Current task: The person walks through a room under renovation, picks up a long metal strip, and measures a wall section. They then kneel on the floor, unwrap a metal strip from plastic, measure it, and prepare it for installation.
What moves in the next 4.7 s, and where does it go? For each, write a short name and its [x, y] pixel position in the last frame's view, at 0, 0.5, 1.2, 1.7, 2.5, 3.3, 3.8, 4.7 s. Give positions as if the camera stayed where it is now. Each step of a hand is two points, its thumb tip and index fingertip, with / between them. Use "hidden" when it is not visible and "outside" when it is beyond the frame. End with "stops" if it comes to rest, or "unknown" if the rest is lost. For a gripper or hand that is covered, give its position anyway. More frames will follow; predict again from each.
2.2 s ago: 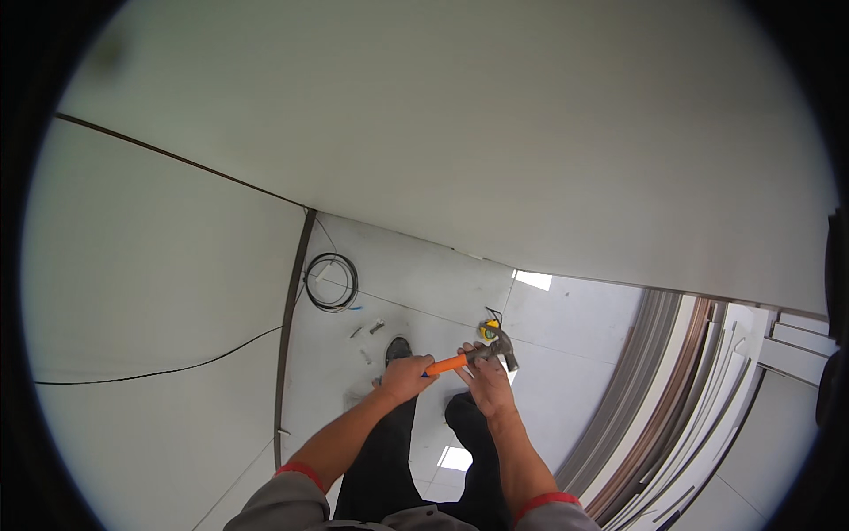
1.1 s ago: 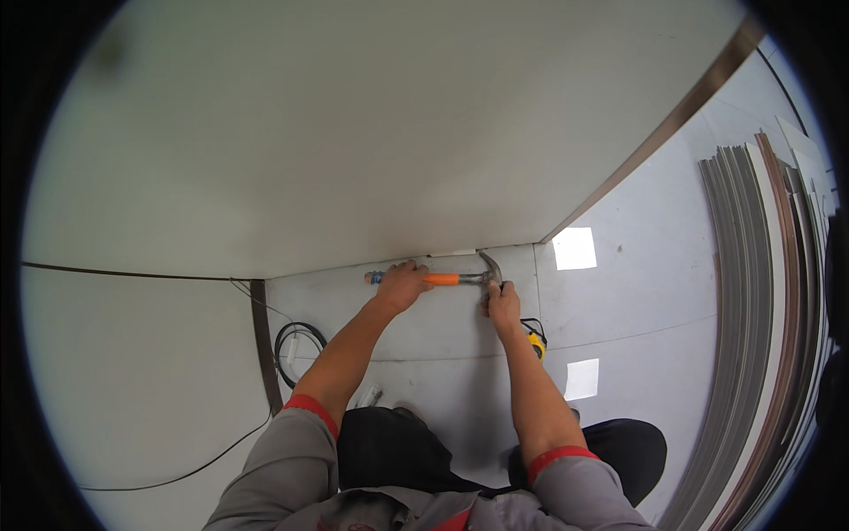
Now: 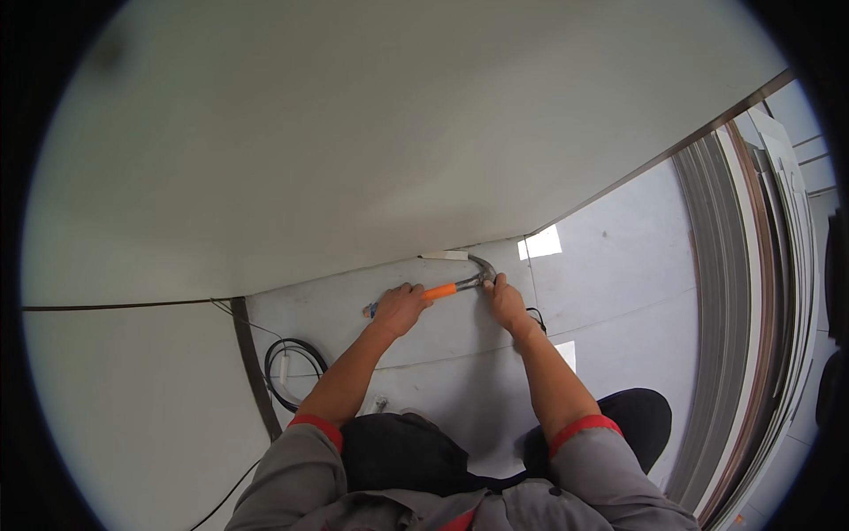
claw hammer with orange and blue handle: [438, 292] [427, 370] [439, 384] [563, 318] [627, 331] [619, 344] stops
yellow tape measure: [534, 339] [534, 339] [534, 339] [534, 339] [534, 339] [497, 361] [450, 342] [517, 326]
small white shim strip: [444, 255] [444, 255] [420, 269] [397, 360] hidden hidden hidden hidden
left hand: [429, 304]/[417, 297] [428, 333]/[425, 318] [416, 300]/[416, 296] [398, 370]/[392, 359] [394, 408]/[390, 400] [473, 347]/[479, 339] [456, 331]/[456, 326] [435, 314]/[438, 313]
right hand: [485, 282]/[497, 285] [473, 345]/[484, 341] [490, 358]/[502, 362] [619, 295]/[620, 310] [633, 372]/[634, 381] [512, 385]/[494, 354] [444, 370]/[430, 316] [496, 314]/[494, 301]

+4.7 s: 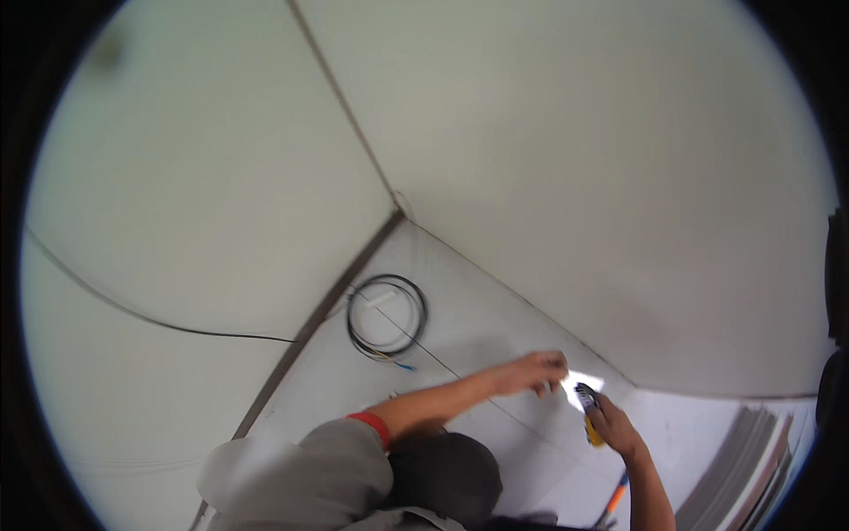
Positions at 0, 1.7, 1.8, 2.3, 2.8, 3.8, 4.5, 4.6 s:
yellow tape measure: [594, 427] [644, 423] [657, 432] [680, 429] [672, 426] [626, 476] [530, 517] [530, 527]
left hand: [565, 376]/[562, 377] [482, 285]/[482, 292] [477, 276]/[478, 282] [455, 268]/[457, 271] [437, 262]/[441, 266] [559, 418]/[558, 425] [524, 507]/[544, 500] [525, 509]/[542, 505]
right hand: [592, 408]/[591, 398] [638, 409]/[637, 410] [651, 416]/[650, 414] [668, 423]/[670, 425] [665, 418]/[665, 420] [626, 470]/[622, 468] [530, 526]/[530, 526] [526, 528]/[525, 528]

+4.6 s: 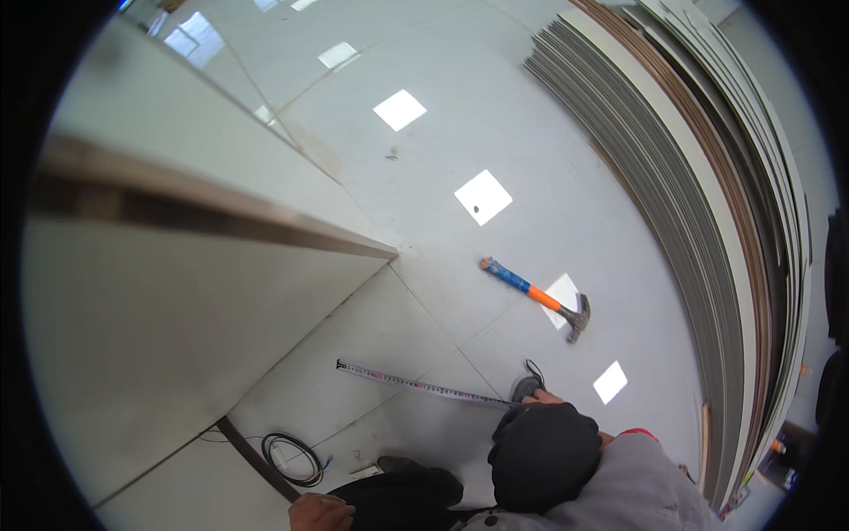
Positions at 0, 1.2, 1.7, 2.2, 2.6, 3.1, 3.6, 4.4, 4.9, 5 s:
claw hammer with orange and blue handle: [541, 296] [541, 296] [527, 296] [596, 170] outside [179, 2] [162, 3] [113, 49] [110, 57] [109, 58]
yellow tape measure: [527, 405] outside hidden hidden hidden hidden hidden hidden hidden hidden
left hand: [350, 516]/[353, 507] [485, 512]/[491, 489] [514, 288]/[516, 282] [621, 201]/[572, 210] outside outside outside [116, 38]/[116, 39] [113, 47]/[110, 48] [108, 52]/[105, 54]
right hand: [523, 410]/[526, 408] outside outside unknown

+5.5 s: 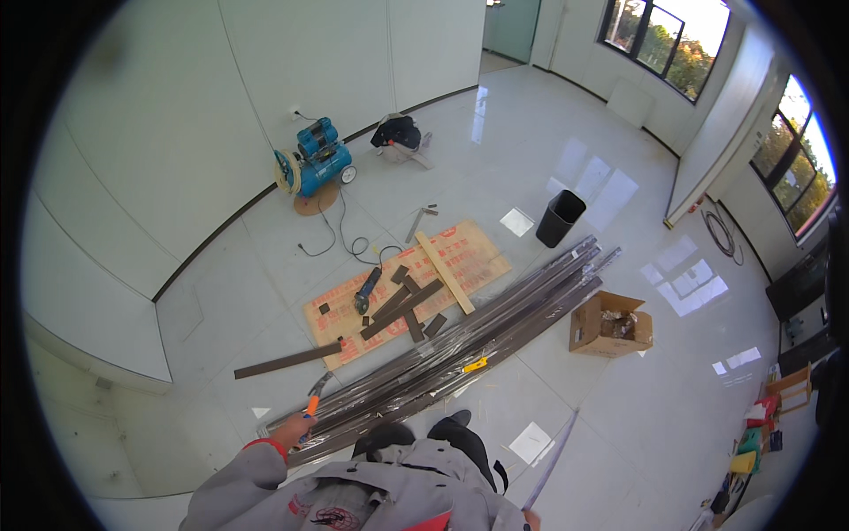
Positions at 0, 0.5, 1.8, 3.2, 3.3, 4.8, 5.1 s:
claw hammer with orange and blue handle: [313, 404] [385, 355] [532, 253] [357, 257] [346, 264] [351, 273] [351, 273]
yellow tape measure: [520, 485] [590, 304] [443, 120] [372, 217] [369, 225] [385, 260] [391, 258]
left hand: [309, 422]/[302, 432] [390, 361]/[379, 371] [529, 245]/[536, 243] [367, 245]/[368, 253] [356, 253]/[356, 260] [482, 325]/[486, 328] [493, 336]/[501, 342]
right hand: [515, 508]/[508, 513] [596, 293]/[591, 301] [431, 125]/[433, 127] [361, 225]/[367, 225] [357, 233]/[364, 232] [387, 269]/[389, 266] [394, 261]/[396, 258]

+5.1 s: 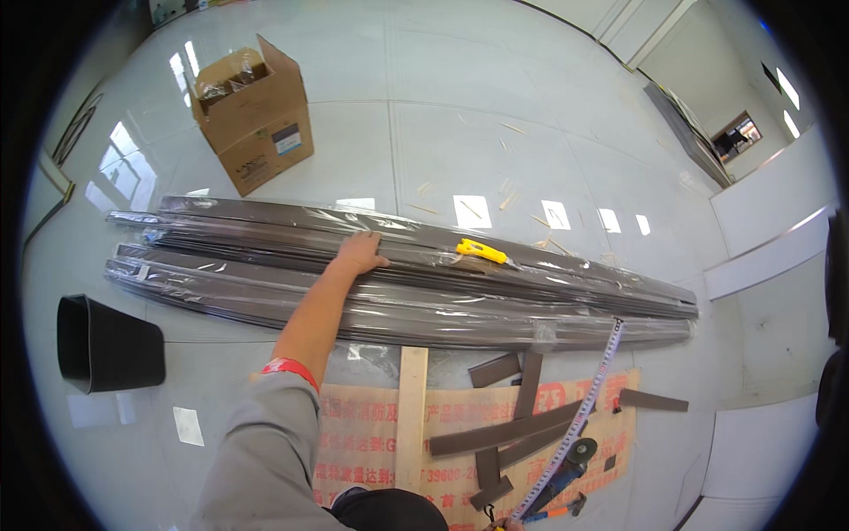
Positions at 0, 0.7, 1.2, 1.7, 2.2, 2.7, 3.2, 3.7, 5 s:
yellow tape measure: [500, 527] outside [445, 521] outside stops
long brown metal strip: [424, 236] [454, 244] [459, 243] [510, 275] [545, 438] [559, 457] [506, 467] [464, 395] [434, 482]
clear plastic sleeve: hidden hidden hidden [495, 262] [521, 413] [533, 430] [490, 449] [464, 392] [448, 462]
left hand: [381, 260]/[377, 240] [361, 250]/[363, 216] [355, 231]/[356, 226] [388, 241]/[382, 230] [325, 463]/[326, 456] [326, 474]/[324, 462] [333, 461]/[321, 456] [388, 468]/[383, 458] [226, 434]/[236, 430]
right hand: [512, 518]/[498, 524] [463, 520]/[452, 517] [441, 511]/[441, 509] [453, 482]/[462, 472] [531, 409]/[523, 402] [560, 423]/[555, 422] [590, 420]/[587, 417] [565, 405]/[554, 394] [511, 395]/[516, 380]

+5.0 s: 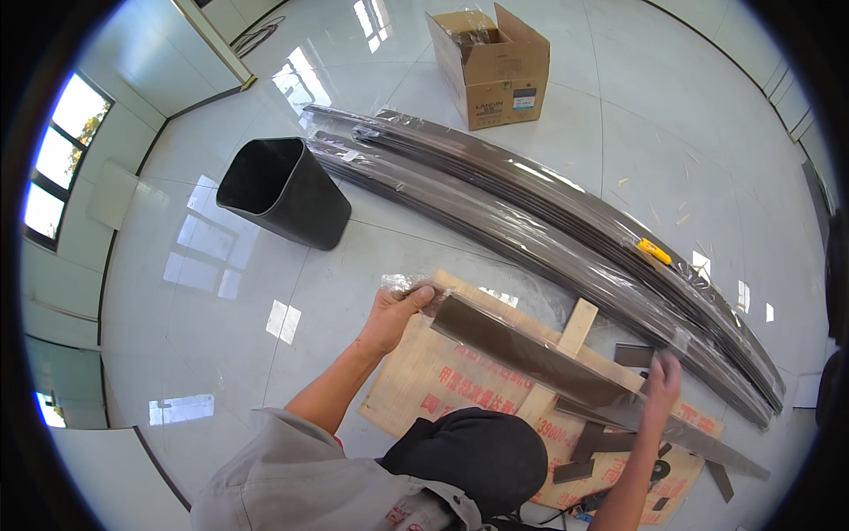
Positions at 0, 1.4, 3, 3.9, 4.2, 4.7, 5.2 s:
long brown metal strip: [604, 393] [628, 396] [605, 377] [632, 356] [638, 368] [602, 357] [590, 373]
clear plastic sleeve: [604, 393] [628, 396] [605, 377] [632, 356] [638, 368] [616, 363] [648, 402]
left hand: [432, 291]/[443, 292] [488, 325]/[491, 309] [366, 219]/[376, 216] [289, 143]/[301, 139] [299, 161]/[298, 130] [479, 258]/[478, 249] [636, 399]/[642, 381]
right hand: [656, 370]/[662, 361] [524, 296]/[528, 294] [561, 364]/[574, 332] [671, 395]/[668, 390] [691, 410]/[690, 401] [674, 409]/[672, 398] [628, 405]/[625, 389]

